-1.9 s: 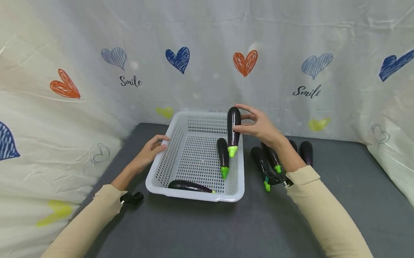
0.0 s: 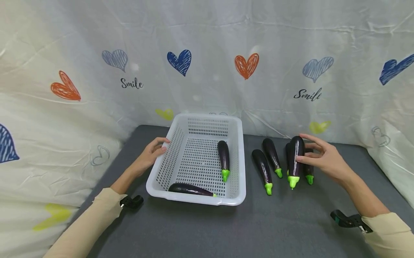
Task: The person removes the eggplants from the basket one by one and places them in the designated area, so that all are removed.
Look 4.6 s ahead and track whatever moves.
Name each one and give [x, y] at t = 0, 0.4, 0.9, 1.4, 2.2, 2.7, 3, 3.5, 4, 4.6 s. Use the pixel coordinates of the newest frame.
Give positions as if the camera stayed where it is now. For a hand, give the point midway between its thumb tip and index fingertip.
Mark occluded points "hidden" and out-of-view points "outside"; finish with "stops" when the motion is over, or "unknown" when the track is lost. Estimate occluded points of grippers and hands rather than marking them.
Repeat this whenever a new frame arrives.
purple eggplant with pale green stem: [296, 161] [311, 162] [323, 162] [325, 166] [320, 166] stops
right hand: [298, 146] [315, 146] [327, 148] [325, 152] [322, 155] [327, 151] [331, 144] [303, 134] [274, 135] [239, 146]

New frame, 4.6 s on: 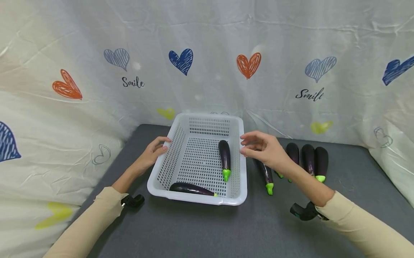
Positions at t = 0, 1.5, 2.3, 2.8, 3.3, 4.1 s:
long purple eggplant with green stem: [192, 189] [192, 189] [191, 189] [192, 185] [191, 179] [201, 156]
right hand: [241, 145] [188, 180] [187, 188] [186, 184] [184, 175] [201, 148]

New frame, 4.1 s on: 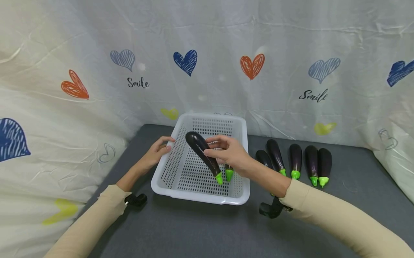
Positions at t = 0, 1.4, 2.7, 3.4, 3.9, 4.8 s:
long purple eggplant with green stem: [204, 156] [241, 146] [261, 153] [281, 159] [301, 167] [321, 172]
right hand: [204, 148] [243, 133] [266, 138] [285, 147] [305, 156] [327, 161]

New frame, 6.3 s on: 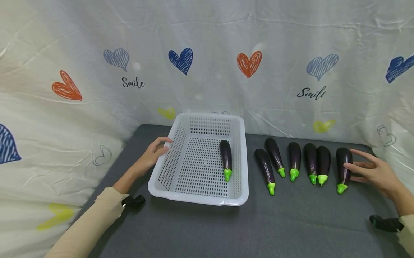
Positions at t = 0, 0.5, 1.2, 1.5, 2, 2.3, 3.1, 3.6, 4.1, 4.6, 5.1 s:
right hand: [346, 157] [340, 157] [351, 150] [345, 140] [317, 123] [299, 120] [244, 107] [226, 109] [219, 105] [212, 110] [213, 121]

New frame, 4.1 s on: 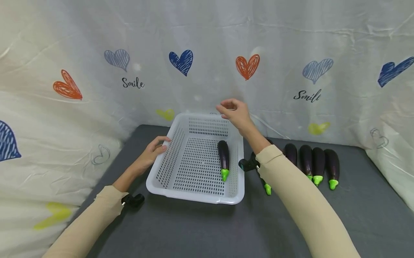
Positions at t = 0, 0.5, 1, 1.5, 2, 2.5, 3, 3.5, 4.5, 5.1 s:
small purple eggplant with green stem: [224, 160] [224, 160] [224, 160] [224, 160] [213, 158] [204, 160] [196, 169] [201, 165] [196, 161] [193, 147]
right hand: [218, 106] [210, 110] [211, 122] [212, 128] [205, 131] [193, 132] [185, 145] [183, 154] [186, 146] [189, 133]

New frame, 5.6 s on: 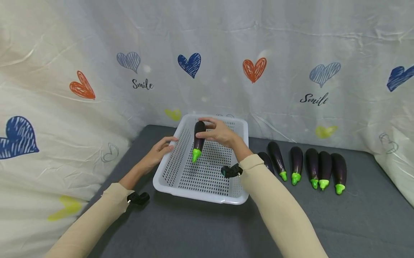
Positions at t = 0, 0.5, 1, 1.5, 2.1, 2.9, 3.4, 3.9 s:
small purple eggplant with green stem: [199, 140] [202, 136] [209, 136] [216, 131] [224, 129] [246, 132] [258, 135] [268, 140]
right hand: [197, 127] [200, 122] [207, 122] [216, 117] [224, 114] [246, 118] [258, 120] [268, 124]

